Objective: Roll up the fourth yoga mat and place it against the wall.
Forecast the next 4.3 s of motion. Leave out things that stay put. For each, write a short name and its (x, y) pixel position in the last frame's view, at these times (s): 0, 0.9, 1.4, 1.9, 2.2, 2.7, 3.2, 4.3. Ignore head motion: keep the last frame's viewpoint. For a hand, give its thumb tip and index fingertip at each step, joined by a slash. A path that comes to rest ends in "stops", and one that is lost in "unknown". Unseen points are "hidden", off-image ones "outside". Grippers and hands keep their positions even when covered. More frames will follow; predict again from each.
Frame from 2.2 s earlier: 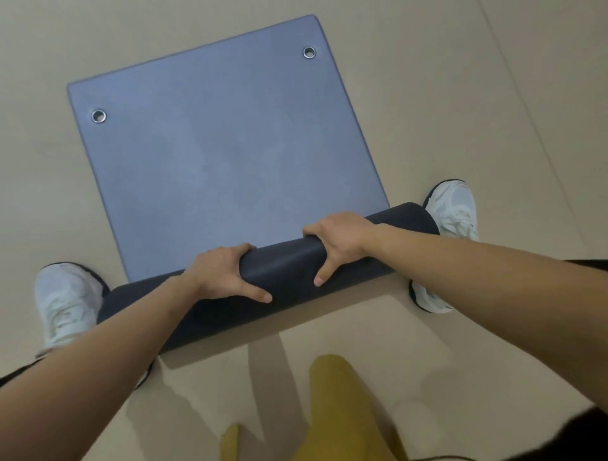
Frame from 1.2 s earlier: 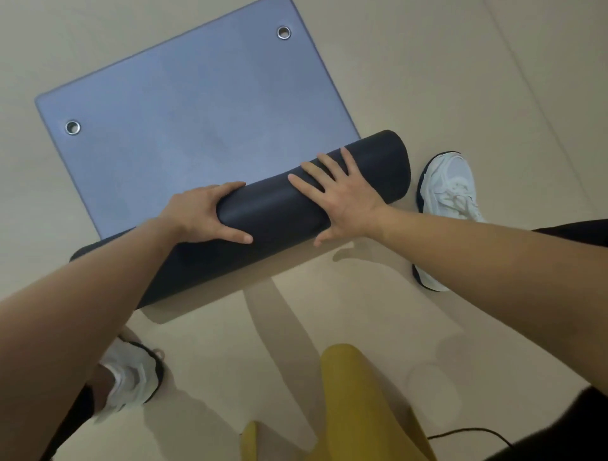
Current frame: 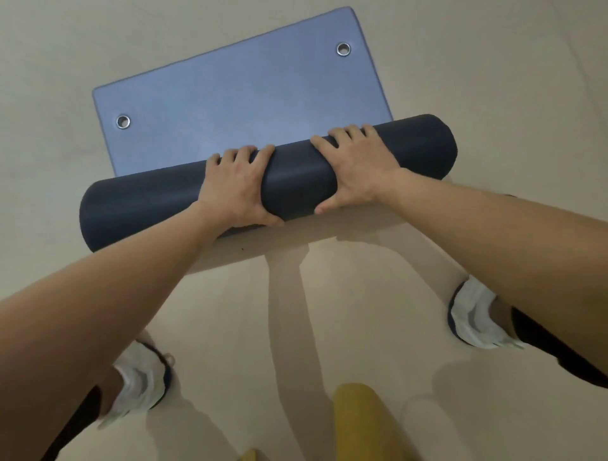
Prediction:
black and blue-gray yoga mat: (271, 166) (276, 264) (278, 238) (277, 219) (275, 211) (274, 195) (276, 169) (280, 231)
left hand: (285, 223)/(271, 148) (290, 316)/(275, 255) (286, 250)/(266, 209) (274, 217)/(261, 196) (292, 246)/(264, 184) (288, 237)/(267, 154) (283, 213)/(264, 128) (304, 303)/(304, 245)
right hand: (315, 210)/(317, 140) (335, 293)/(338, 253) (323, 248)/(342, 208) (308, 261)/(319, 188) (304, 234)/(312, 170) (326, 245)/(329, 167) (321, 202)/(321, 126) (347, 215)/(362, 180)

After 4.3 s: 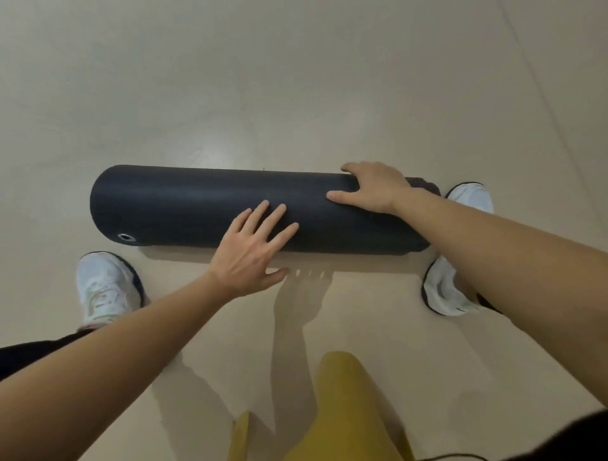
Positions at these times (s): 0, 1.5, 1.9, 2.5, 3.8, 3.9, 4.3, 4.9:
black and blue-gray yoga mat: (271, 207) (212, 165) (212, 156) (50, 225) hidden hidden hidden hidden
left hand: (291, 267)/(291, 219) (322, 247)/(264, 227) (300, 217)/(239, 203) outside unknown
right hand: (327, 193)/(342, 167) (347, 219)/(347, 197) (330, 192)/(331, 165) (129, 236)/(132, 110) unknown

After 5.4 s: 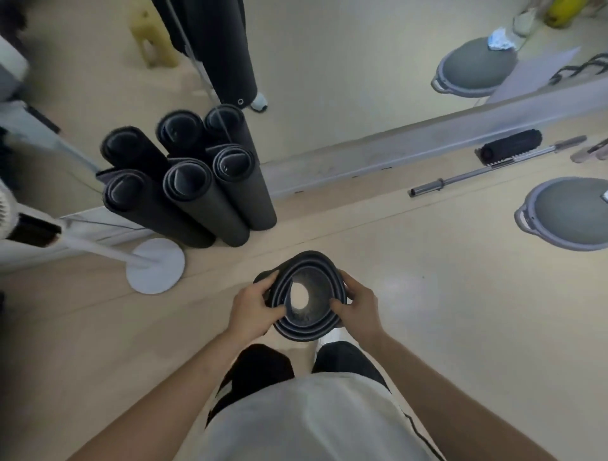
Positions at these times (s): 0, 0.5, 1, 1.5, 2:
black and blue-gray yoga mat: (305, 295) (280, 189) (287, 153) (282, 147) (287, 146)
left hand: (286, 309)/(280, 270) (270, 203)/(263, 178) (276, 161)/(270, 144) (286, 168)/(271, 148) (287, 165)/(279, 151)
right hand: (337, 305)/(326, 269) (306, 192)/(294, 164) (305, 157)/(300, 141) (295, 147)/(298, 144) (307, 150)/(310, 148)

